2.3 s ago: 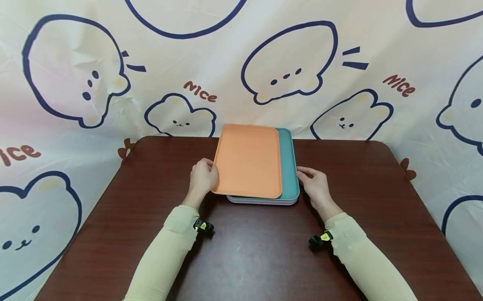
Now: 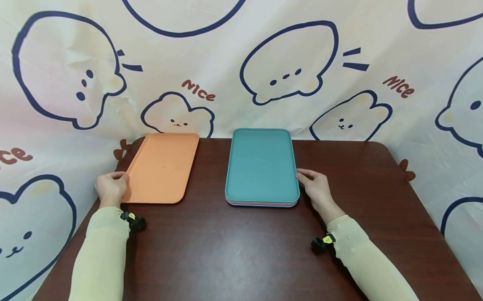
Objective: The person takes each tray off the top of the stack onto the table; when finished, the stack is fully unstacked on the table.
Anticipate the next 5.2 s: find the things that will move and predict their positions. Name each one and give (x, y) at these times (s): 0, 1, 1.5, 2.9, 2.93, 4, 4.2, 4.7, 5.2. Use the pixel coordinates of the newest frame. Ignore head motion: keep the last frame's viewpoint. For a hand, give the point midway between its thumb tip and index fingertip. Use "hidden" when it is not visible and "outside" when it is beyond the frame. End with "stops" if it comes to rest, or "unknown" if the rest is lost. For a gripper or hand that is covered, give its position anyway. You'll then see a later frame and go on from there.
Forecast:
teal plastic tray: (262, 164) (262, 164) (262, 164) (254, 163) (253, 163) (224, 163) stops
left hand: (120, 174) (164, 162) (207, 168) (214, 173) (213, 173) (184, 172) stops
right hand: (292, 172) (295, 169) (294, 169) (282, 173) (281, 173) (250, 172) (248, 172) (248, 171) (253, 167)

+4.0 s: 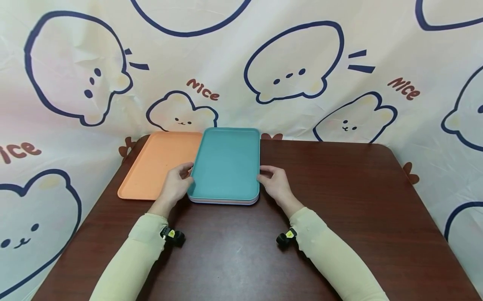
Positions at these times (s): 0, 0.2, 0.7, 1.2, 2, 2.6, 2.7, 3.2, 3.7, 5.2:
teal plastic tray: (227, 162) (225, 162) (224, 162) (228, 162) (246, 161) (277, 163) (281, 164) (296, 169) (292, 168) (288, 170)
right hand: (253, 172) (250, 172) (251, 170) (256, 167) (274, 166) (306, 170) (310, 171) (325, 175) (319, 176) (291, 170)

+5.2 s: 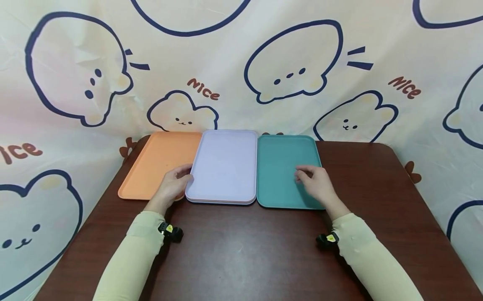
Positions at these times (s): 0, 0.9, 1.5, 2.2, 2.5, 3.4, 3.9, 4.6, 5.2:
lavender plastic tray: (224, 164) (224, 164) (224, 164) (233, 162) (236, 163) (292, 163) (320, 163) (351, 166) (363, 168)
right hand: (292, 169) (253, 170) (251, 172) (261, 163) (266, 163) (323, 166) (354, 168) (384, 171) (398, 172)

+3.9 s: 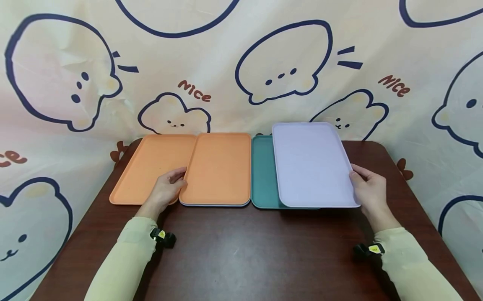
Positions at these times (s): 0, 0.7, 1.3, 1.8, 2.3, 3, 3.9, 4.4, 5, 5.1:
lavender plastic tray: (313, 163) (343, 165) (355, 167) (352, 170) stops
right hand: (347, 167) (376, 169) (390, 170) (385, 173) (383, 176) (381, 169) (331, 165) (302, 163) (275, 164) (271, 165)

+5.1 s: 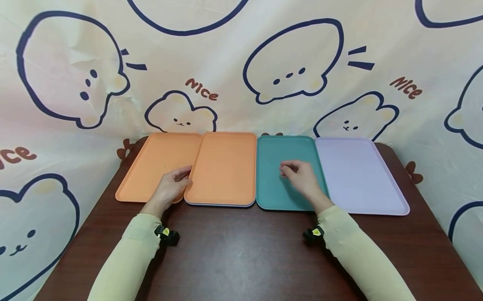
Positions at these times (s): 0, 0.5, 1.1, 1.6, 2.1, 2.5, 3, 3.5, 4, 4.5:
orange plastic tray: (223, 166) (223, 166) (223, 166) (223, 167) (227, 165) (236, 171) (249, 175) (254, 178) (262, 190) (269, 213)
right hand: (277, 165) (259, 167) (249, 167) (249, 169) (253, 164) (262, 162) (275, 162) (277, 158) (280, 162) (280, 175)

